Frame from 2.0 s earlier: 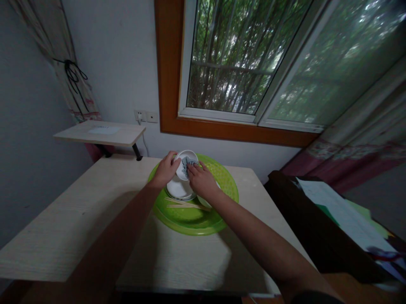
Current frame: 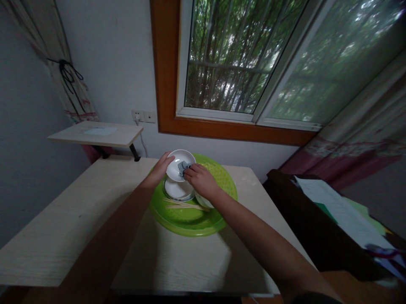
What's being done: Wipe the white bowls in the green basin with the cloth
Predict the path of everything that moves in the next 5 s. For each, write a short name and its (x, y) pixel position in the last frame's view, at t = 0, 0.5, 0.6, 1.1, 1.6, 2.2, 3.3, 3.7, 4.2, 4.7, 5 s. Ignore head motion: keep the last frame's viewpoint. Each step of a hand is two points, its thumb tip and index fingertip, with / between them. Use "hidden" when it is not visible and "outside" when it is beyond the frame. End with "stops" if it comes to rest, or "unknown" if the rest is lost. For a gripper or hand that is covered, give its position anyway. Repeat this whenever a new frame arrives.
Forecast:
gray-blue cloth: (185, 168) (177, 172) (176, 172) (185, 163) (177, 171) (185, 166) (183, 167) (182, 169) (174, 173) (183, 167) (184, 169)
right hand: (186, 179)/(186, 179) (180, 184)/(175, 178) (178, 185)/(172, 177) (186, 175)/(184, 172) (180, 189)/(172, 174) (186, 178)/(185, 176) (185, 179)/(185, 178) (186, 179)/(185, 179) (178, 194)/(170, 175) (185, 178)/(184, 178) (186, 178)/(186, 178)

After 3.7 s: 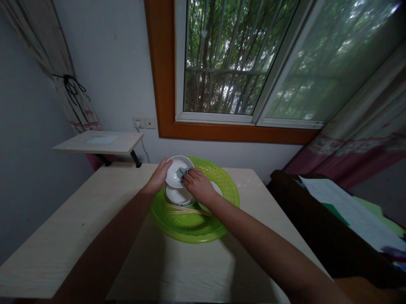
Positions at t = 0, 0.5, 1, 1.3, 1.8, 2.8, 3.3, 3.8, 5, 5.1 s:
gray-blue cloth: (182, 174) (174, 178) (183, 172) (184, 174) (175, 179) (185, 173) (176, 175) (183, 174) stops
right hand: (186, 183)/(186, 184) (178, 199)/(170, 181) (185, 183)/(185, 182) (186, 182)/(186, 182) (179, 195)/(171, 178) (187, 182)/(185, 182) (179, 188)/(172, 180) (185, 186)/(184, 185) stops

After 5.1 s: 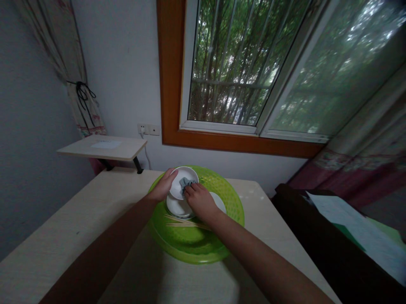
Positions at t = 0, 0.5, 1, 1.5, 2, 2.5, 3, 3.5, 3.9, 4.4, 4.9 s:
white bowl with red and black figures: (183, 182) (186, 182) (185, 181) (185, 182) (185, 180) (184, 181) (183, 178) (183, 178) (189, 186) (192, 179) (191, 180)
gray-blue cloth: (186, 184) (177, 188) (186, 183) (185, 185) (178, 188) (183, 183) (183, 186) (202, 178) (201, 176) (199, 173) (198, 170)
left hand: (179, 171)/(180, 173) (178, 172)/(180, 173) (179, 171)/(180, 170) (181, 171)/(180, 166) (179, 170)/(181, 167) (179, 170)/(180, 168) (175, 167)/(176, 165) (173, 167)/(175, 165) (185, 177)/(187, 171) (181, 182)/(185, 172) (177, 185)/(185, 172)
right hand: (187, 197)/(187, 196) (182, 208)/(173, 192) (187, 196)/(185, 194) (187, 198)/(184, 196) (180, 206)/(176, 194) (187, 201)/(180, 191) (187, 200)/(181, 192) (199, 177)/(198, 175) (197, 187)/(193, 184) (202, 181)/(197, 175) (201, 185)/(196, 171)

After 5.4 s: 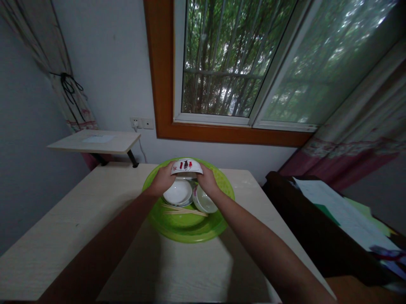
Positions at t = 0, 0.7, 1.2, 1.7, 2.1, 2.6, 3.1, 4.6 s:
gray-blue cloth: (191, 159) (190, 157) (196, 167) (186, 158) (191, 162) (192, 162) (193, 162) hidden
left hand: (175, 173)/(180, 163) (168, 172)/(174, 162) (168, 171)/(172, 160) (169, 174)/(175, 162) (171, 173)/(177, 162) (174, 172)/(179, 164) stops
right hand: (197, 172)/(191, 165) (192, 175)/(184, 160) (195, 173)/(190, 161) (188, 178)/(180, 164) (191, 176)/(188, 162) (195, 173)/(190, 167) (196, 175)/(191, 162) (198, 170)/(191, 164)

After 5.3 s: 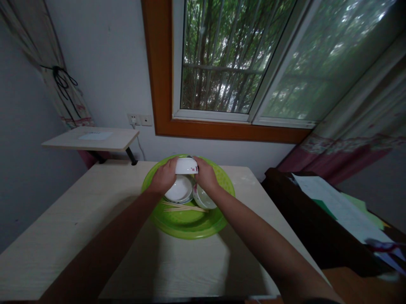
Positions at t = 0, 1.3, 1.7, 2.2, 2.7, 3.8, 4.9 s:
right hand: (197, 171)/(191, 158) (193, 172)/(188, 157) (200, 170)/(193, 159) (197, 172)/(190, 159) (200, 169)/(193, 161) (197, 171)/(192, 158) (189, 173)/(181, 163)

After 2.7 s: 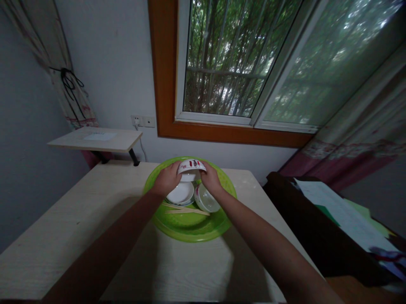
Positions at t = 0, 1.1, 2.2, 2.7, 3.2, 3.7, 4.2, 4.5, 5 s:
white bowl with red and black figures: (192, 168) (188, 169) (185, 170) (189, 169) (190, 167) (184, 171) (186, 170) stops
gray-blue cloth: hidden hidden (190, 158) (189, 158) (188, 158) (187, 159) (194, 158) (196, 159) (199, 160)
right hand: (202, 171)/(195, 163) (199, 173)/(194, 160) (191, 175)/(184, 165) (199, 174)/(193, 163) (201, 169)/(195, 162) (191, 176)/(181, 168) (197, 174)/(192, 158) (202, 171)/(196, 161) (199, 173)/(192, 161)

